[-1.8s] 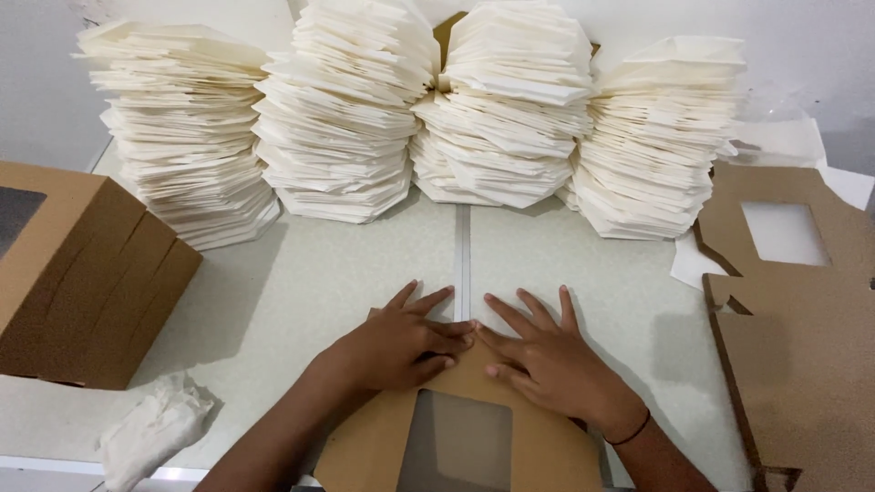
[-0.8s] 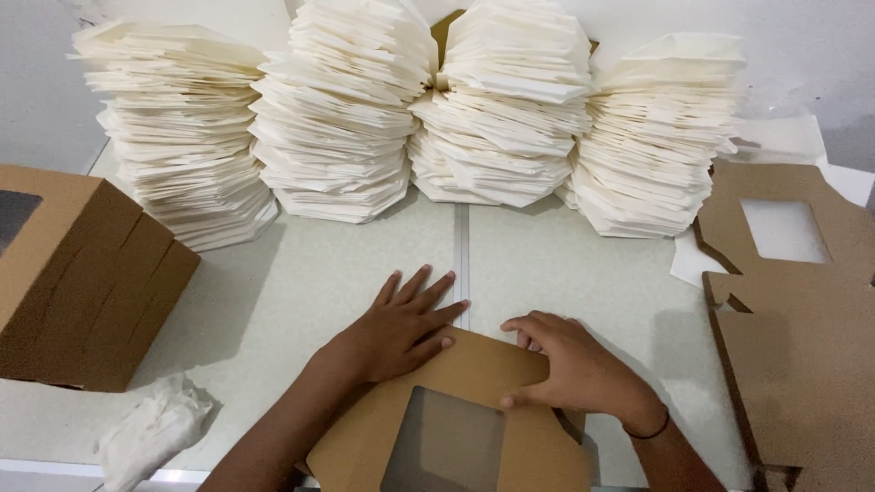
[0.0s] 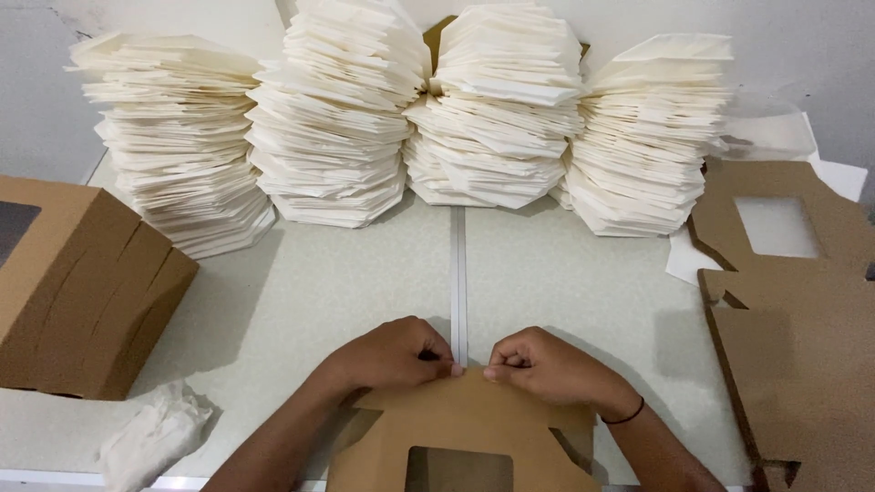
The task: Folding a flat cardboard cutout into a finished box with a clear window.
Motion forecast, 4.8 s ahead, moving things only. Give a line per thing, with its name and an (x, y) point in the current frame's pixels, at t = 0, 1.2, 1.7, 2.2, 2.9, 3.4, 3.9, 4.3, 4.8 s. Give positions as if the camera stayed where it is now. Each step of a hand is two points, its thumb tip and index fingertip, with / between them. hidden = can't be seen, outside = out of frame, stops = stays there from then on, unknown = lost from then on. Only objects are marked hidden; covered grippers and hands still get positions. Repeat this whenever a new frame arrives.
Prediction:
brown cardboard box cutout with window: (462, 437) (496, 433) (485, 427) (469, 408) (472, 361) (468, 345) (470, 356) (470, 365) (473, 318)
left hand: (455, 371)/(450, 391) (424, 347)/(430, 361) (424, 335)/(426, 352) (415, 308)/(422, 316) (369, 283)/(395, 220) (396, 260)/(404, 247) (398, 261)/(407, 251) (394, 263)/(399, 241) (397, 255)/(395, 238)
right hand: (483, 372)/(500, 392) (510, 352)/(512, 376) (527, 344)/(539, 375) (540, 318)/(541, 344) (581, 274)/(573, 235) (554, 277)/(545, 267) (564, 272)/(553, 265) (547, 296)/(542, 269) (537, 278)/(560, 303)

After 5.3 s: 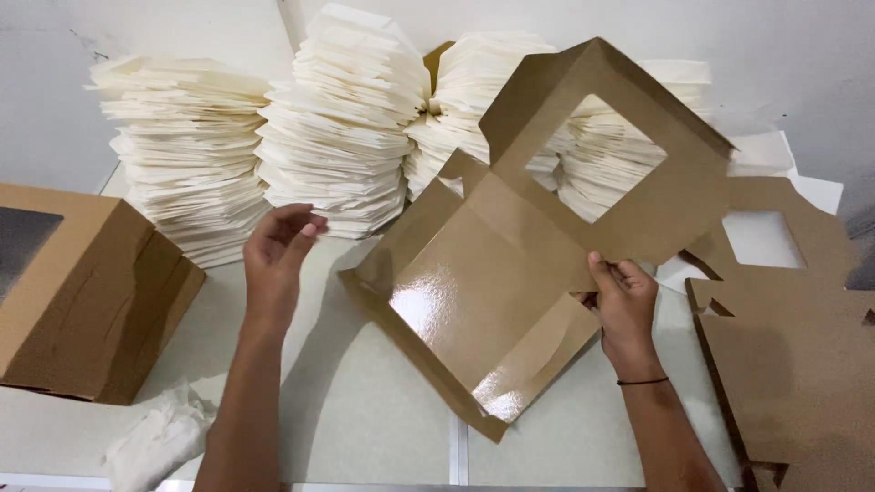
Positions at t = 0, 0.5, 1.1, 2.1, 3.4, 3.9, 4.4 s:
brown cardboard box cutout with window: (526, 246) (590, 198) (590, 212) (551, 250) (483, 265) (462, 265) (489, 259)
left hand: (319, 230)/(317, 211) (488, 434)/(490, 380) (445, 319)/(446, 320) (443, 366)/(471, 348) (457, 351)/(462, 358) (445, 351)/(454, 347) (410, 340)/(403, 346)
right hand: (593, 258)/(591, 272) (634, 260)/(629, 295) (644, 308)/(653, 262) (647, 349)/(610, 316) (519, 332)/(519, 317) (510, 331)/(539, 356) (533, 311)/(532, 306)

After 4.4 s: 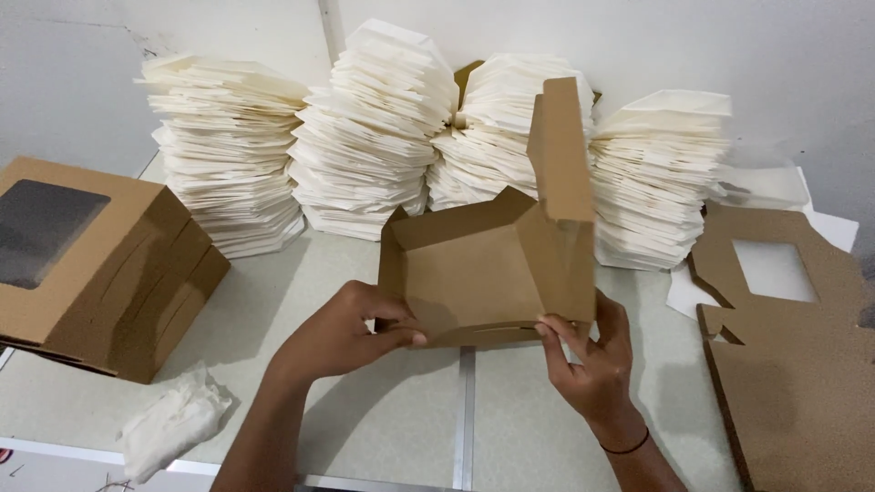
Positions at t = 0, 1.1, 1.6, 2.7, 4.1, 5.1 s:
brown cardboard box cutout with window: (506, 267) (499, 268) (507, 268) (521, 279) (561, 282) (592, 316)
left hand: (424, 338)/(418, 345) (449, 330)/(456, 315) (446, 312)/(440, 304) (477, 350)/(469, 355) (466, 360)/(466, 356) (482, 387)/(484, 371)
right hand: (544, 321)/(544, 316) (540, 327)/(552, 338) (549, 321)/(548, 316) (530, 344)/(517, 356) (668, 316)/(643, 326) (496, 380)/(513, 387)

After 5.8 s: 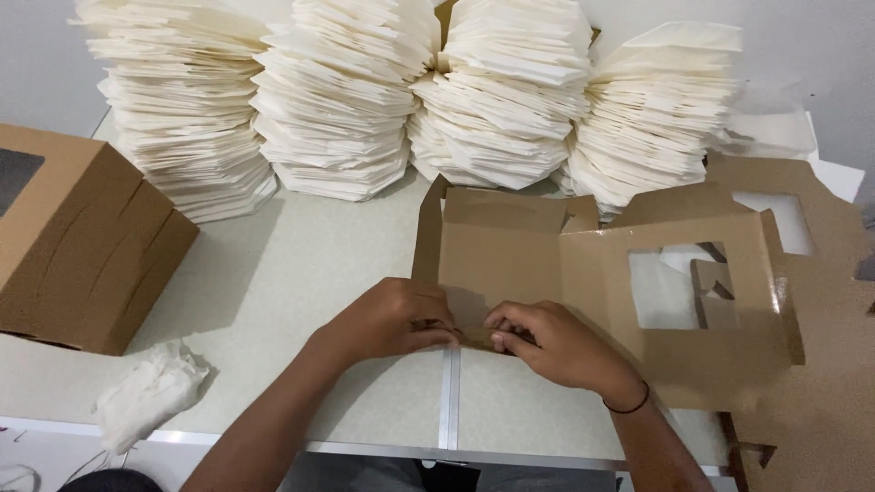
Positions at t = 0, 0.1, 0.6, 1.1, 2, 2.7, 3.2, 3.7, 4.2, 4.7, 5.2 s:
brown cardboard box cutout with window: (581, 280) (583, 281) (584, 280) (584, 280) (583, 282) (590, 286) (588, 280) (575, 278) (555, 283) (540, 311) (515, 306)
left hand: (459, 345)/(451, 336) (462, 342)/(452, 336) (463, 356)/(465, 347) (473, 349)/(471, 340) (468, 341)/(503, 341) (448, 339)/(489, 332) (465, 342)/(503, 332) (472, 347)/(506, 333) (476, 369)/(528, 370) (421, 359)/(458, 318) (435, 277)/(433, 235)
right hand: (497, 330)/(490, 338) (496, 330)/(492, 339) (497, 331)/(496, 338) (493, 329)/(494, 336) (582, 332)/(577, 327) (598, 362)/(599, 363) (585, 361)/(568, 340) (544, 373)/(549, 339) (569, 369)/(538, 357) (594, 377)/(577, 380) (608, 325)/(579, 293)

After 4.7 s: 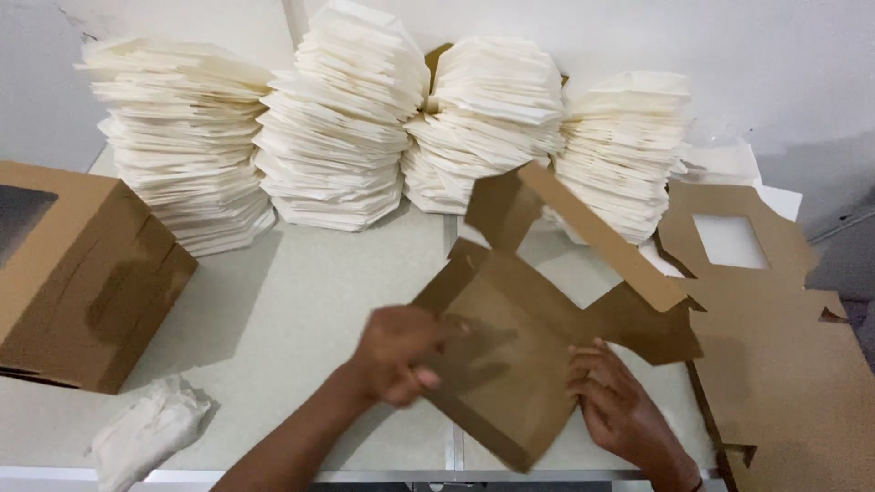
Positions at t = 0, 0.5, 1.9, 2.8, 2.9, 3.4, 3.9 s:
brown cardboard box cutout with window: (533, 328) (511, 323) (479, 305) (375, 281) (378, 277) (397, 267) (401, 265)
left hand: (435, 372)/(464, 333) (436, 298)/(430, 260) (484, 393)/(487, 395) (431, 347)/(447, 346) (436, 347)/(448, 346) (457, 346)/(460, 344) (458, 342)/(461, 349)
right hand: (587, 387)/(572, 392) (596, 338)/(568, 309) (569, 405)/(554, 419) (487, 367)/(490, 363) (487, 370)/(487, 358) (494, 351)/(497, 353) (486, 362)/(499, 352)

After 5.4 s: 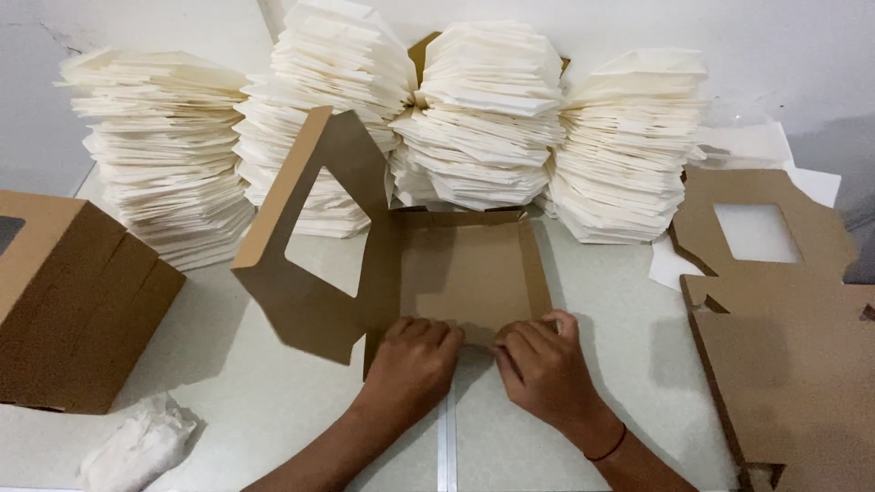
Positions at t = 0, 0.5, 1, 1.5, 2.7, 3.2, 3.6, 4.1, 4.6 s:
brown cardboard box cutout with window: (407, 267) (419, 272) (429, 273) (428, 265) (419, 276) (404, 275) (389, 271) stops
left hand: (434, 349)/(449, 355) (438, 355)/(451, 364) (438, 353)/(452, 347) (425, 337)/(436, 334) (436, 354)/(449, 354) (431, 350)/(443, 348) (435, 349)/(450, 345) (418, 342)/(443, 336) (439, 335)/(455, 337)
right hand: (498, 346)/(499, 352) (488, 345)/(495, 362) (489, 353)/(502, 361) (502, 345)/(511, 350) (505, 362)/(506, 361) (504, 346)/(504, 345) (501, 342)/(487, 336) (510, 339)/(500, 345) (503, 343)/(495, 345)

